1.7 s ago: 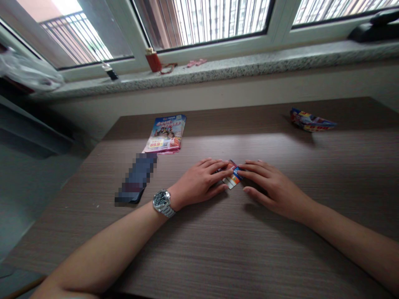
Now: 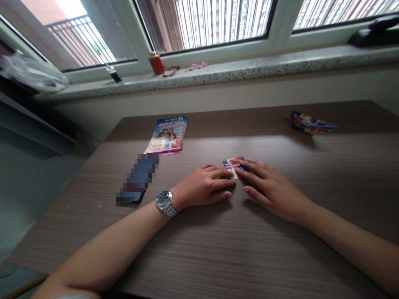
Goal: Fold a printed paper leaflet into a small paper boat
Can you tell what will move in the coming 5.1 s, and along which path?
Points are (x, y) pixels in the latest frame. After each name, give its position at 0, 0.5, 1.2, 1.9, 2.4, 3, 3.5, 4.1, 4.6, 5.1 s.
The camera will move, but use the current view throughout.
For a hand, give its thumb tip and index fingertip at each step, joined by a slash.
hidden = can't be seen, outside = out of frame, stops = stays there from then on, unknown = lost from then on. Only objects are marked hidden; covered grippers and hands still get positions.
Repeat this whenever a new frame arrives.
folded colorful paper leaflet: (234, 167) (234, 166) (233, 174) (233, 176) (233, 176) (236, 179) stops
left hand: (230, 195)/(237, 184) (228, 184)/(232, 170) (227, 186)/(232, 172) (226, 183)/(231, 174) (226, 183)/(231, 175) (226, 185)/(235, 178) (228, 187)/(233, 178) (228, 180)/(226, 180) (229, 176)/(226, 176) (229, 177)/(232, 169)
right hand: (246, 189)/(236, 171) (248, 191)/(235, 174) (248, 188)/(237, 173) (250, 188)/(240, 176) (250, 189)/(237, 178) (251, 187)/(240, 183) (252, 186)/(241, 185) (250, 182)/(247, 182) (247, 176)/(244, 177) (244, 179)/(239, 173)

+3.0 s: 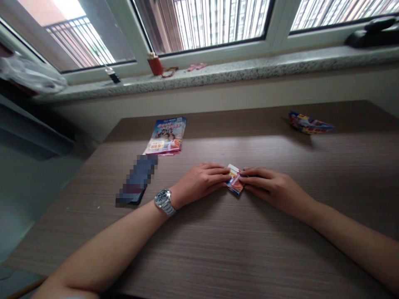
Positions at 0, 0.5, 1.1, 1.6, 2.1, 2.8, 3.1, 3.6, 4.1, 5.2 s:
left hand: (225, 185)/(234, 178) (227, 187)/(232, 178) (227, 180)/(225, 180) (228, 177)/(225, 176) (228, 177)/(231, 170) (232, 180)/(241, 173) (235, 183)/(237, 171) (234, 180)/(237, 173) (234, 178)/(235, 170) (232, 176)/(233, 175)
right hand: (249, 187)/(239, 183) (250, 186)/(239, 185) (249, 182)/(246, 182) (246, 176)/(243, 177) (242, 179)/(237, 173) (243, 181)/(242, 176) (246, 176)/(248, 180) (246, 177)/(247, 180) (248, 177)/(247, 179) (251, 175)/(249, 179)

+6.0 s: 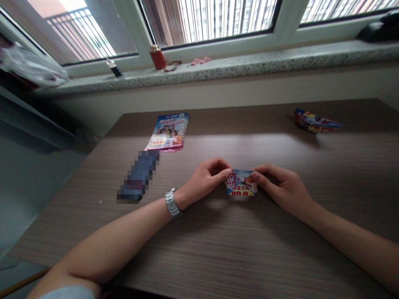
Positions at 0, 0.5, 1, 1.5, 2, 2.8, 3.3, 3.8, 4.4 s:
left hand: (235, 172)/(232, 174) (237, 174)/(235, 179) (237, 175)/(234, 179) (240, 180)/(237, 182) (239, 179)/(236, 180) (234, 171)/(228, 172) (235, 173)/(228, 174) (235, 175)/(231, 172) (238, 178)/(238, 176)
right hand: (253, 176)/(250, 179) (252, 175)/(250, 178) (251, 175)/(249, 179) (248, 180)/(245, 182) (246, 182)/(241, 178) (252, 177)/(253, 176) (249, 178)/(247, 177) (250, 177)/(248, 181) (248, 181)/(246, 184)

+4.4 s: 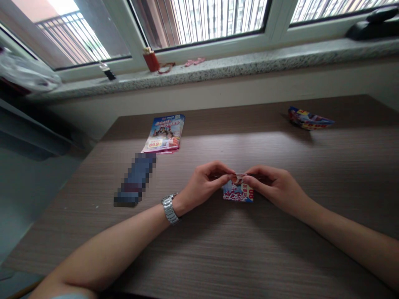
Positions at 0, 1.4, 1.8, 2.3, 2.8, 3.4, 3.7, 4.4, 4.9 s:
folded colorful paper leaflet: (238, 189) (236, 187) (239, 188) (240, 189) (242, 190) (241, 186) (243, 185) (245, 186) (235, 178)
left hand: (234, 178)/(234, 176) (232, 178)/(232, 174) (234, 179)/(233, 174) (236, 179)/(235, 177) (238, 180)/(235, 178) (236, 178)/(234, 177) (235, 177)/(234, 177) (234, 177)/(232, 179) (226, 170)/(225, 171)
right hand: (244, 180)/(242, 183) (246, 176)/(246, 183) (247, 174)/(247, 183) (242, 183)/(241, 188) (242, 181)/(243, 187) (239, 184)/(240, 187) (241, 183)/(240, 185) (247, 172)/(246, 181) (248, 179)/(237, 164)

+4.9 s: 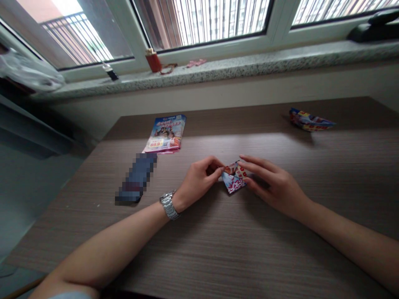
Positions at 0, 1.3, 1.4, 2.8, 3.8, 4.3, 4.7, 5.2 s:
folded colorful paper leaflet: (235, 178) (228, 178) (228, 178) (237, 169) stops
left hand: (226, 170)/(226, 171) (221, 172)/(227, 169) (221, 173)/(227, 169) (229, 197)/(238, 176) (224, 203)/(236, 187) (224, 196)/(236, 180) (229, 193)/(238, 171) (231, 196)/(238, 173)
right hand: (249, 180)/(237, 164) (241, 199)/(226, 184) (240, 199)/(226, 181) (246, 180)/(236, 163) stops

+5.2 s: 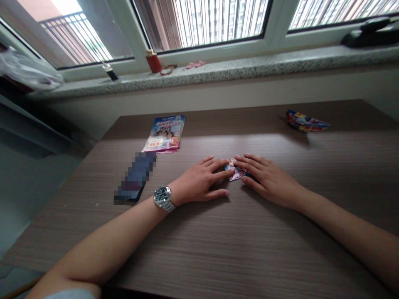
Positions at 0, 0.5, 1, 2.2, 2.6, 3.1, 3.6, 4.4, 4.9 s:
left hand: (229, 195)/(236, 173) (230, 196)/(237, 174) (229, 189)/(234, 172) (226, 175)/(228, 172) (224, 168)/(229, 171) (227, 172)/(229, 168) (224, 173)/(232, 165) (227, 173)/(230, 167) (228, 173)/(227, 167)
right hand: (243, 179)/(233, 163) (241, 179)/(232, 161) (244, 182)/(235, 168) (246, 180)/(243, 176) (247, 174)/(245, 172) (247, 171)/(243, 170) (249, 171)/(244, 164) (245, 175)/(241, 170) (244, 176)/(239, 172)

